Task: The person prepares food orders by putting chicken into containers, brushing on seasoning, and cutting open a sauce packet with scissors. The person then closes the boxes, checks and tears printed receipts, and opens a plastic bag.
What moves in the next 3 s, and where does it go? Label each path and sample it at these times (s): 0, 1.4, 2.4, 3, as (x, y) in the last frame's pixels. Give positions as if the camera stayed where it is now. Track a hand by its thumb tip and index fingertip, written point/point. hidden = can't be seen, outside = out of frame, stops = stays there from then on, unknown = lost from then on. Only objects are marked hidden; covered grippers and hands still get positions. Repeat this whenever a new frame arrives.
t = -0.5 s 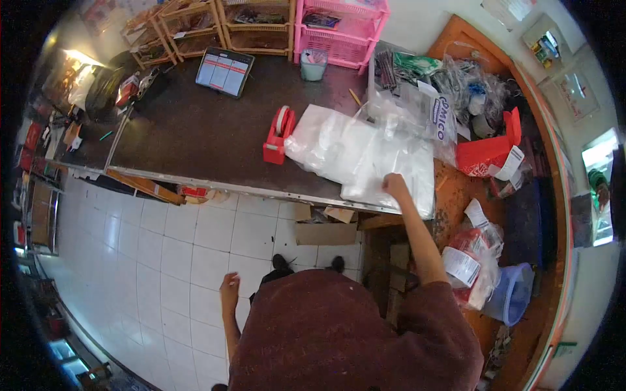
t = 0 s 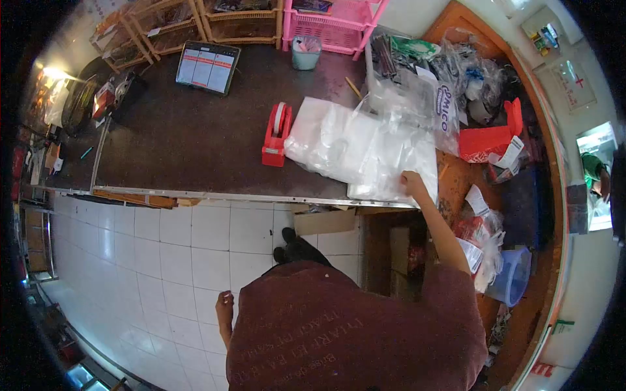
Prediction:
clear plastic bag: (403, 145) (144, 132) (195, 130) (104, 144)
left hand: (230, 296)/(229, 292) (122, 163)/(139, 147) (155, 160)/(163, 162) (75, 181)/(72, 179)
right hand: (400, 182)/(402, 181) (211, 41)/(214, 54) (155, 161)/(164, 154) (121, 116)/(135, 116)

